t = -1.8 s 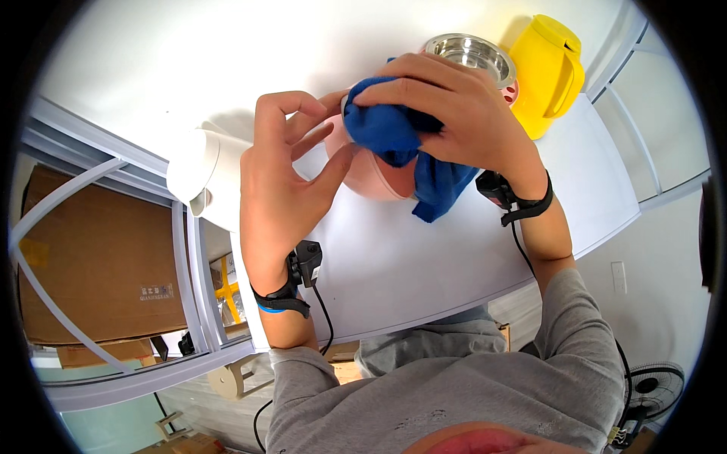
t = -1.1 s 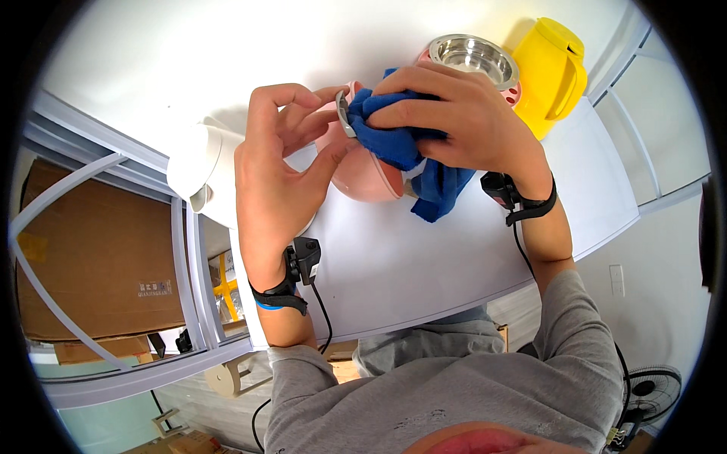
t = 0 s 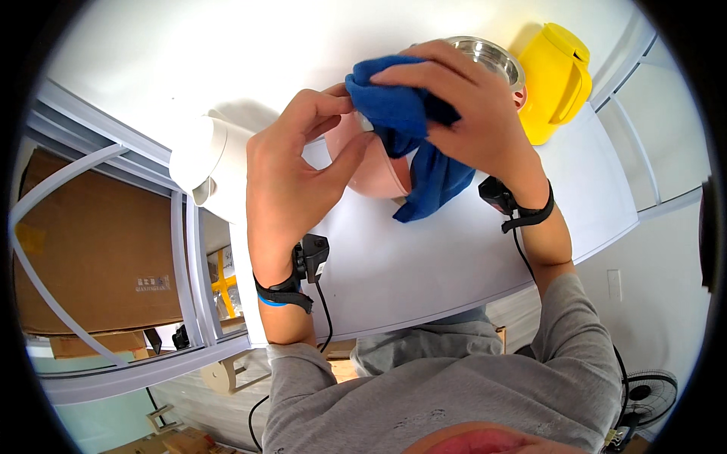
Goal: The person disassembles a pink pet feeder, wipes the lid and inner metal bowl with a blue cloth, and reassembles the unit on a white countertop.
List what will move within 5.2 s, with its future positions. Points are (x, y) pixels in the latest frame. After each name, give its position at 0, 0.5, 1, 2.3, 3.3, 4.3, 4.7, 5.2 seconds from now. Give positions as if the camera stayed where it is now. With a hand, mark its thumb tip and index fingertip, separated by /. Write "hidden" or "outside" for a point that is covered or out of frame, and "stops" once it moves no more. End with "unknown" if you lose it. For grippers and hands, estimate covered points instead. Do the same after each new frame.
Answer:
pink plastic lid with grey latches: (369, 152) (373, 155) (370, 161) (377, 151) (378, 159) (360, 155) stops
blue cloth: (411, 133) (420, 141) (415, 136) (415, 94) (423, 103) (420, 158) (412, 163) (417, 161)
left hand: (360, 134)/(348, 107) (362, 142)/(356, 111) (365, 143)/(357, 113) (374, 157)/(350, 79) (365, 202)/(348, 127) (344, 182)/(355, 133) (344, 182)/(355, 135) (345, 188)/(354, 131)
right hand: (418, 112)/(385, 78) (413, 119)/(393, 83) (397, 136)/(355, 93) (405, 100)/(405, 101) (422, 83)/(412, 47) (385, 134)/(379, 86) (377, 162)/(364, 104) (386, 131)/(380, 85)

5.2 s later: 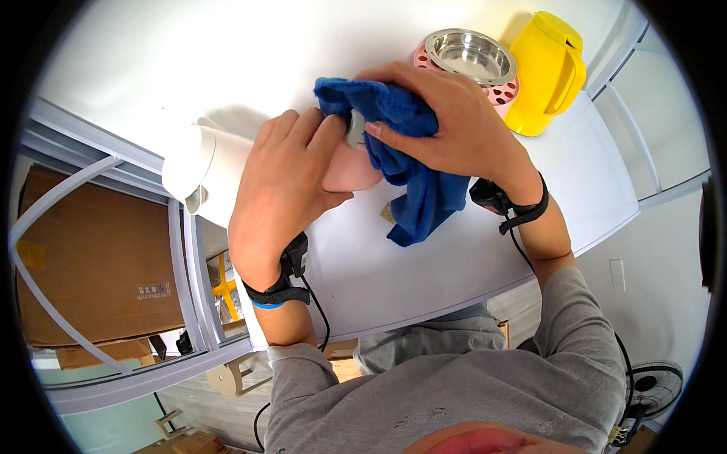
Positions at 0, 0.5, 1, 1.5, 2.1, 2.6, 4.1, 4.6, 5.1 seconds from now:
pink plastic lid with grey latches: (348, 159) (349, 164) (349, 167) (357, 176) (358, 170) (359, 168) (353, 163) (352, 164) (357, 163)
blue cloth: (407, 159) (403, 163) (401, 165) (403, 177) (406, 177) (406, 177) (407, 175) (408, 170) (421, 150)
left hand: (337, 188)/(342, 132) (340, 196)/(343, 131) (344, 192)/(340, 145) (352, 192)/(348, 157) (350, 191)/(358, 143) (345, 198)/(353, 145) (345, 192)/(351, 140) (342, 198)/(349, 138) (339, 194)/(351, 145)
right hand: (374, 130)/(365, 84) (374, 153)/(360, 102) (371, 169)/(349, 102) (371, 162)/(359, 111) (373, 142)/(362, 112) (374, 150)/(358, 109) (368, 140)/(355, 107) (368, 136)/(356, 104) (395, 86)/(388, 65)

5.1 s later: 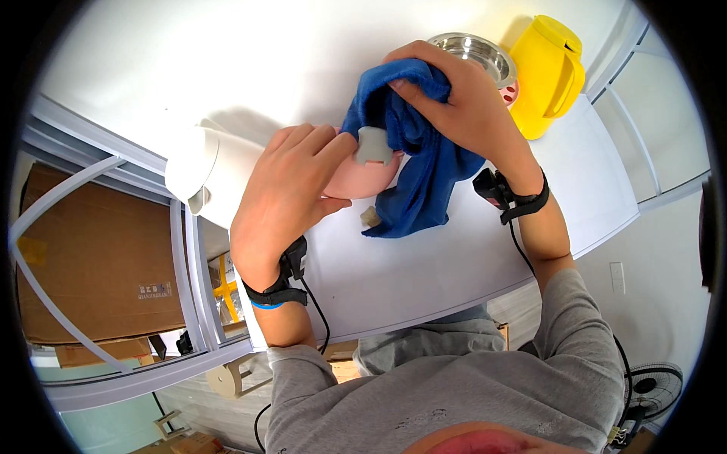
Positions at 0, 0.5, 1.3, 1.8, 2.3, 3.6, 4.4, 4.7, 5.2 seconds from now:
pink plastic lid with grey latches: (358, 166) (351, 137) (346, 123) (339, 127) (337, 130) (347, 132) (339, 133) (337, 115) (351, 119)
blue cloth: (420, 153) (430, 163) (432, 156) (437, 160) (467, 155) (463, 175) (454, 172) (473, 169) (455, 173)
left hand: (340, 197)/(351, 149) (337, 186)/(348, 162) (310, 184)/(308, 172) (289, 180)/(292, 168) (273, 179)/(278, 169) (243, 192)/(280, 131) (317, 185)/(326, 176) (306, 178)/(322, 163) (313, 181)/(326, 171)
right hand: (395, 90)/(388, 69) (396, 110)/(387, 84) (400, 101)/(398, 70) (412, 124)/(406, 94) (477, 125)/(425, 84) (470, 137)/(420, 115) (457, 128)/(414, 98) (473, 124)/(440, 74) (436, 132)/(414, 82)

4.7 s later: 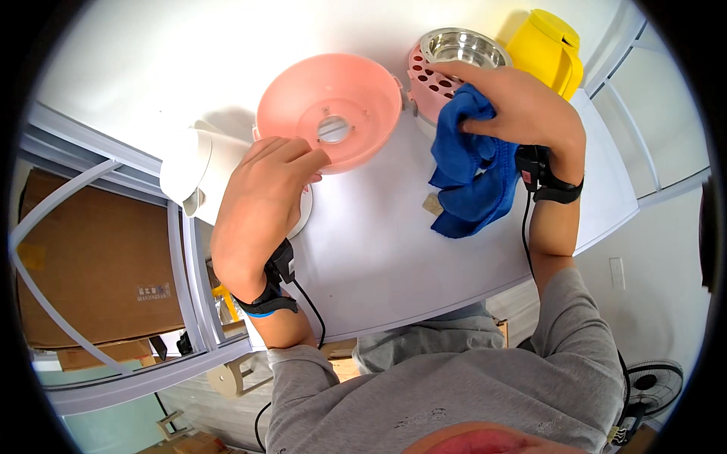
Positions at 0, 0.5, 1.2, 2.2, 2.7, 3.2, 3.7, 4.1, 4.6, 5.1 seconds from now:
pink plastic lid with grey latches: (329, 113) (344, 118) (326, 124) (318, 109) (323, 110) (321, 110) (311, 106) (311, 107) (323, 106) (331, 115)
blue cloth: (469, 166) (451, 170) (435, 182) (431, 174) (430, 173) (427, 175) (420, 173) (420, 175) (435, 182) (436, 190)
left hand: (299, 178)/(315, 163) (307, 181)/(319, 171) (372, 177)/(354, 155) (350, 157)/(340, 145) (352, 161)/(341, 148) (349, 159)/(339, 149) (334, 154)/(325, 131) (338, 151)/(336, 137) (324, 157)/(334, 139) (328, 159)/(344, 140)
right hand: (468, 120)/(434, 70) (431, 128)/(408, 79) (403, 149)/(385, 119) (403, 141)/(374, 93) (406, 118)/(385, 106) (406, 130)/(388, 107) (401, 148)/(377, 102) (398, 137)/(372, 112) (416, 143)/(400, 119) (410, 158)/(392, 137)

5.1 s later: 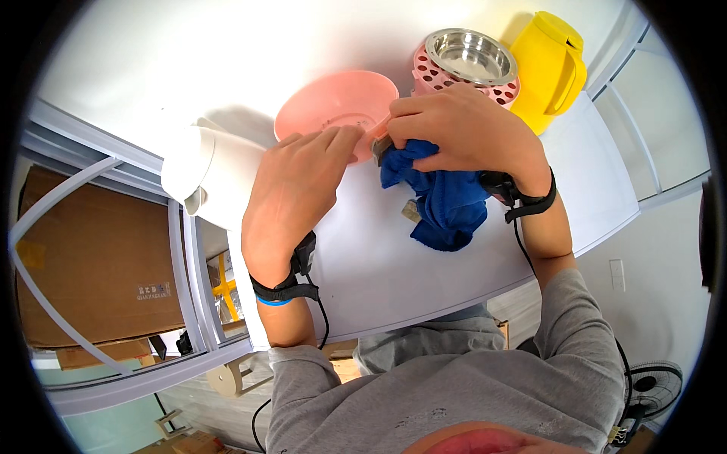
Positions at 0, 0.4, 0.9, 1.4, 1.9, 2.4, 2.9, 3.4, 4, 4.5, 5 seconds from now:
pink plastic lid with grey latches: (336, 113) (354, 122) (340, 123) (334, 121) (342, 127) (340, 133) (331, 127) (336, 127) (330, 123) (346, 131) (341, 129)
blue cloth: (441, 191) (435, 206) (442, 201) (439, 190) (430, 210) (436, 207) (436, 197) (434, 202) (440, 181) (437, 194) (436, 190)
left hand: (333, 157)/(349, 139) (346, 163)/(364, 145) (333, 157)/(346, 139) (333, 156)/(346, 140) (346, 162)/(356, 143) (332, 163)/(347, 147) (338, 163)/(347, 138) (334, 161)/(339, 140) (322, 154)/(331, 132) (327, 157)/(339, 124) (350, 166)/(350, 141)
right hand: (415, 158)/(398, 136) (400, 168)/(401, 139) (415, 155)/(413, 130) (411, 132)/(424, 109) (388, 164)/(397, 137) (401, 160)/(408, 141) (404, 130)/(415, 113) (406, 153)/(412, 133) (415, 112)/(420, 87) (401, 138)/(392, 100) (396, 126)/(388, 94)

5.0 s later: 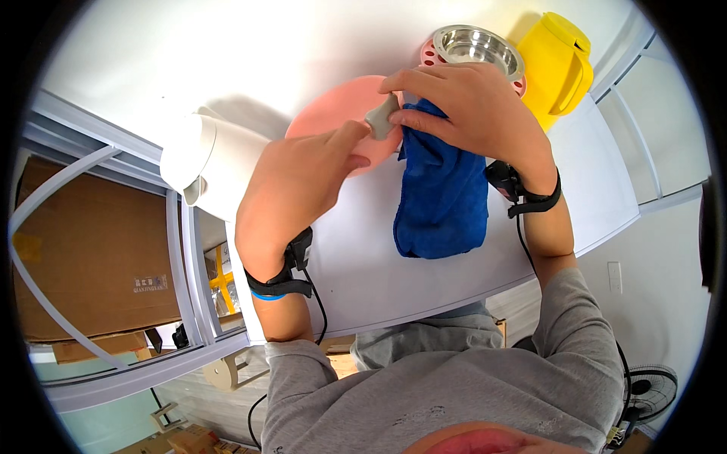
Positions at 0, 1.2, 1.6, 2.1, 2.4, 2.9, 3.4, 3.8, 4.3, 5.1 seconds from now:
pink plastic lid with grey latches: (345, 120) (324, 109) (324, 114) (324, 113) (323, 108) (319, 109) (325, 104) (316, 100) (318, 102) (351, 146)
blue cloth: (441, 185) (413, 185) (422, 169) (419, 188) (413, 194) (417, 198) (413, 199) (408, 197) (412, 189) (428, 193)
left hand: (353, 159)/(354, 133) (333, 143)/(351, 102) (328, 146)/(359, 104) (332, 144)/(353, 95) (341, 139)/(347, 95) (341, 136)/(344, 104) (339, 143)/(353, 88) (345, 137)/(368, 72) (362, 135)/(379, 63) (357, 129)/(352, 76)
right hand: (402, 119)/(395, 87) (381, 127)/(368, 104) (401, 91)/(398, 65) (388, 134)/(382, 94) (383, 153)/(363, 118) (386, 150)/(364, 138) (381, 153)/(368, 127) (374, 137)/(374, 99) (377, 121)/(375, 73) (396, 128)/(379, 116)

